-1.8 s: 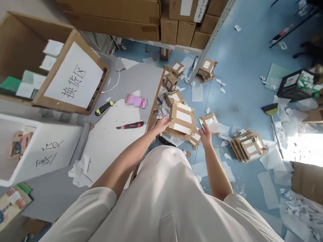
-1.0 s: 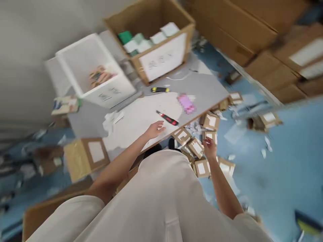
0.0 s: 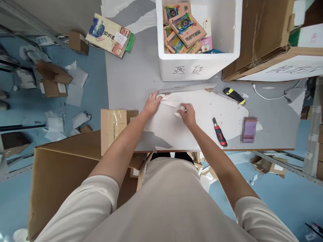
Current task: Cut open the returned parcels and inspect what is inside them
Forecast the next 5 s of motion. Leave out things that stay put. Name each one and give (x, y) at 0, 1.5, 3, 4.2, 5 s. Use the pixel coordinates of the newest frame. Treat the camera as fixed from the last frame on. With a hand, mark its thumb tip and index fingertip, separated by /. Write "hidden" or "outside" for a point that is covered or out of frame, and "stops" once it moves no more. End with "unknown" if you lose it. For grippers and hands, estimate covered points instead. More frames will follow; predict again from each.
small taped cardboard parcel: (116, 128) hidden (170, 124) (194, 127) (188, 126)
left hand: (161, 102)/(163, 98) (238, 173)/(237, 162) (151, 138)/(149, 124) (179, 138)/(177, 130) (168, 140)/(169, 133)

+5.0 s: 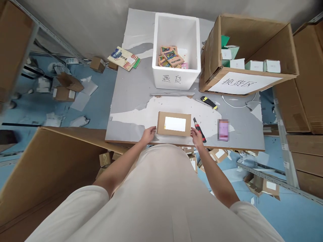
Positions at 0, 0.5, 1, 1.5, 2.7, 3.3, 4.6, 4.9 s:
red and black utility knife: (199, 130) (199, 130) (199, 130) (199, 130) (199, 130) (199, 130) (175, 122) (175, 123)
left hand: (156, 131)/(157, 127) (160, 132)/(160, 130) (157, 122)/(158, 126) (158, 133)/(158, 128) (159, 136)/(159, 129) (159, 121)/(158, 128) (168, 134)/(171, 129) (167, 133)/(171, 129)

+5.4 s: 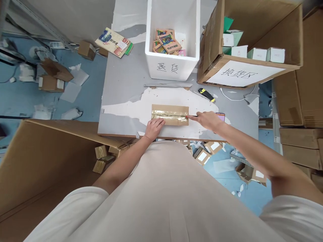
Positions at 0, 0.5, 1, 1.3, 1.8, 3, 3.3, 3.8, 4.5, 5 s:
red and black utility knife: (196, 118) (207, 122) (205, 121) (204, 123) (204, 138) (186, 132) (187, 126) (197, 105) (196, 117) (195, 115)
left hand: (161, 125)/(165, 123) (167, 127)/(166, 119) (171, 127)/(167, 107) (171, 127)/(167, 108) (171, 126)/(166, 107) (165, 98)/(165, 90) (161, 97)/(162, 93) (153, 115)/(148, 106) (169, 122)/(165, 102) (169, 121)/(165, 101)
right hand: (200, 119)/(185, 116) (207, 129)/(205, 119) (199, 130)/(197, 119) (200, 132)/(196, 122) (197, 142)/(196, 131) (184, 130)/(183, 130) (184, 125)/(183, 125) (194, 109)/(193, 108) (195, 125)/(195, 115) (195, 125)/(193, 115)

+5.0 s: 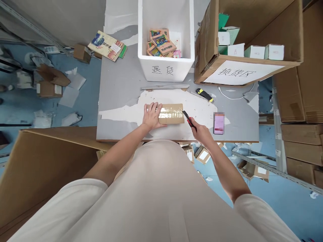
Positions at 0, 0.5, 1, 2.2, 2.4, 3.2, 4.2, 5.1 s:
small taped cardboard parcel: (165, 114) (165, 113) (165, 114) (165, 120) (166, 119) (168, 115) stops
red and black utility knife: (190, 122) (192, 130) (188, 121) (186, 125) (189, 123) (163, 114) (184, 115) (195, 128)
left hand: (166, 124)/(161, 104) (167, 124)/(161, 103) (154, 113)/(147, 100) (151, 133)/(151, 123) (151, 128)/(151, 123) (158, 126)/(162, 123) (158, 124)/(162, 121) (171, 126)/(167, 105)
right hand: (193, 128)/(190, 117) (195, 136)/(193, 126) (185, 122)/(187, 122) (180, 134)/(184, 130) (183, 127)/(187, 126) (174, 118)/(162, 113) (190, 117)/(177, 115) (195, 130)/(196, 122)

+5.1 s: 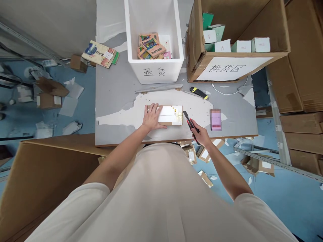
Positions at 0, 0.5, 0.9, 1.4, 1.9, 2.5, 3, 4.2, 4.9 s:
red and black utility knife: (191, 126) (190, 126) (191, 130) (194, 132) (170, 117) (172, 145) (175, 114) (181, 121) (191, 121)
left hand: (167, 126)/(162, 106) (167, 126)/(162, 106) (167, 127)/(163, 106) (168, 125)/(160, 105) (155, 128)/(155, 120) (158, 105)/(159, 99) (145, 125)/(142, 123) (163, 128)/(157, 109) (162, 126)/(157, 110)
right hand: (191, 129)/(192, 120) (195, 133)/(191, 123) (194, 136)/(191, 126) (191, 130)/(194, 123) (174, 111)/(174, 109) (177, 136)/(177, 136) (181, 110)/(183, 110) (186, 128)/(185, 117) (194, 129)/(197, 118)

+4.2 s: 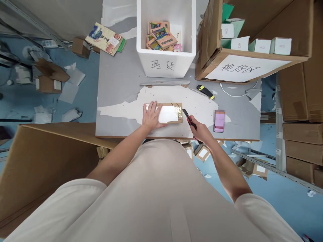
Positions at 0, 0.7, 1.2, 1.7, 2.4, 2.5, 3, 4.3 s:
red and black utility knife: (190, 121) (198, 122) (190, 119) (183, 121) (183, 121) (183, 121) (183, 121) hidden
left hand: (167, 125)/(162, 104) (166, 123)/(162, 106) (162, 130)/(162, 120) (162, 131)/(162, 120) (150, 124)/(149, 104) (151, 123)/(149, 105) (159, 118)/(157, 119) unknown
right hand: (190, 128)/(190, 116) (197, 129)/(201, 119) (189, 118)/(192, 109) (171, 100)/(172, 99) (176, 121)/(174, 120) (177, 125)/(174, 126) (172, 118)/(171, 119) (176, 112)/(171, 106)

